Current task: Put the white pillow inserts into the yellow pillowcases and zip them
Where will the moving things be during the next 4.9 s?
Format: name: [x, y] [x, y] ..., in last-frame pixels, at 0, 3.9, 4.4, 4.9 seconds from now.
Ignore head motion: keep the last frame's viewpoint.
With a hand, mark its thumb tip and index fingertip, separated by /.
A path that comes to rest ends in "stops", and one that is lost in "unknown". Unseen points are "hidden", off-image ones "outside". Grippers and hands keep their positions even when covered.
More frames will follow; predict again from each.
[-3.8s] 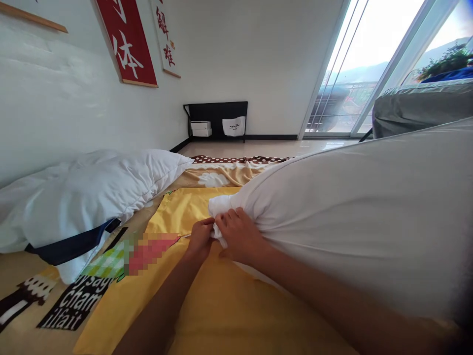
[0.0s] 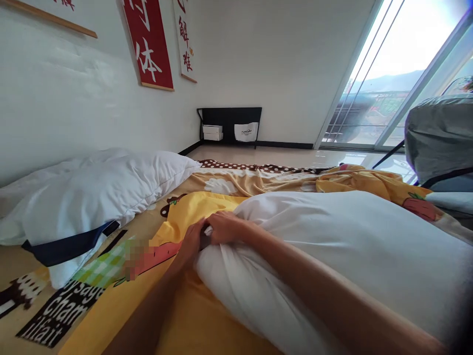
white pillow insert: [347, 266] [407, 264] [421, 290] [450, 317]
yellow pillowcase with carrot print: hidden [174, 292] [137, 315] [142, 330]
right hand: [212, 238]/[207, 231] [320, 286]/[302, 268] [276, 300]/[273, 302] outside/[358, 318]

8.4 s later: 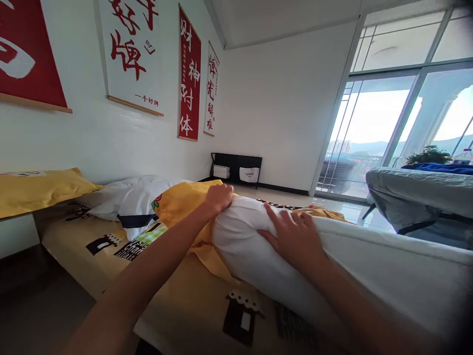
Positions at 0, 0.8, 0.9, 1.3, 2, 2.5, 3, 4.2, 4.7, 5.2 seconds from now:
white pillow insert: [340, 271] [341, 262] [335, 259] [325, 237] [315, 228] [309, 233] [316, 231] [316, 228] [308, 229] [308, 236]
yellow pillowcase with carrot print: [201, 207] [216, 202] [219, 202] [219, 200] [237, 202] [232, 206] [241, 218] [236, 222] [240, 216] [236, 208]
right hand: [262, 227]/[266, 205] [272, 208]/[274, 198] [269, 207]/[271, 199] [261, 205]/[259, 206] [281, 207]/[279, 200] [282, 214]/[282, 203] [301, 220]/[295, 209] [245, 189]/[246, 195] [253, 184]/[253, 192] [268, 187]/[266, 191]

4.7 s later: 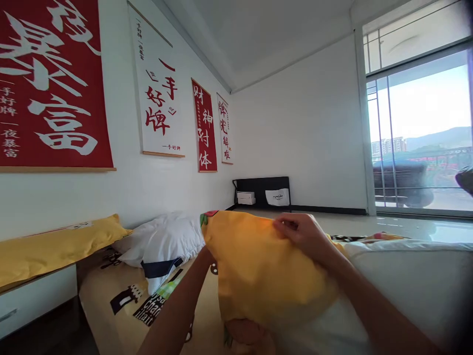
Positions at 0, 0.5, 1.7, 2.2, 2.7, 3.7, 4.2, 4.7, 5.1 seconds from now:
white pillow insert: [384, 301] [391, 306] [399, 343] [409, 335] [399, 334] [384, 354] [376, 348] [368, 339] [361, 333]
yellow pillowcase with carrot print: [266, 271] [262, 253] [242, 289] [245, 290] [236, 291] [238, 288] [233, 296] [240, 299] [239, 294]
right hand: [275, 223]/[278, 233] [298, 221]/[298, 227] outside/[310, 314] [329, 308]/[307, 291] [286, 279]/[274, 270] [271, 308]/[273, 315] [308, 342]/[286, 307] [311, 324]/[279, 296] [283, 316]/[270, 311]

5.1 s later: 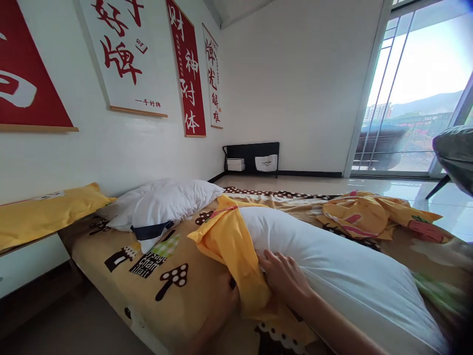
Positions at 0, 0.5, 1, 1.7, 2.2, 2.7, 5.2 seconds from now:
white pillow insert: [336, 271] [330, 275] [327, 278] [328, 275] [330, 276] [328, 269] hidden
yellow pillowcase with carrot print: [229, 248] hidden hidden hidden [215, 260] [225, 258] [204, 246]
right hand: [268, 264]/[257, 260] [263, 271]/[260, 275] [260, 271]/[258, 274] [263, 274]/[256, 274] [269, 267]/[253, 262] [271, 255]/[248, 243] unknown

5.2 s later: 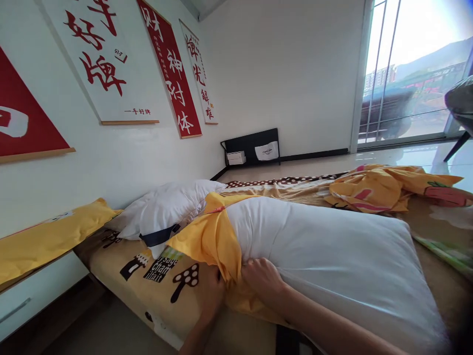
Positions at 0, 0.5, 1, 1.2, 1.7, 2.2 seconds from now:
yellow pillowcase with carrot print: [211, 245] [213, 254] [203, 248] [203, 246] [209, 260] [210, 260]
left hand: [226, 272]/[227, 274] [236, 287]/[239, 296] [241, 274]/[236, 283] [240, 264]/[241, 272] [277, 288]/[282, 305] [269, 297]/[268, 316]

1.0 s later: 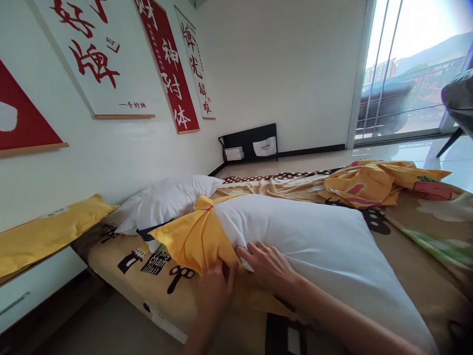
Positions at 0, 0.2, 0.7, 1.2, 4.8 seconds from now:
white pillow insert: [318, 254] [316, 254] [312, 245] [309, 253] [377, 253]
yellow pillowcase with carrot print: [198, 241] [198, 239] [204, 252] [204, 252] [212, 229]
left hand: [234, 264]/[230, 273] [234, 256]/[235, 263] [267, 277]/[272, 292] [261, 285]/[259, 302] [170, 240]/[170, 234]
right hand: [252, 260]/[239, 253] [261, 260]/[244, 243] [261, 254]/[247, 252] [263, 260]/[254, 261] [245, 191]/[245, 196]

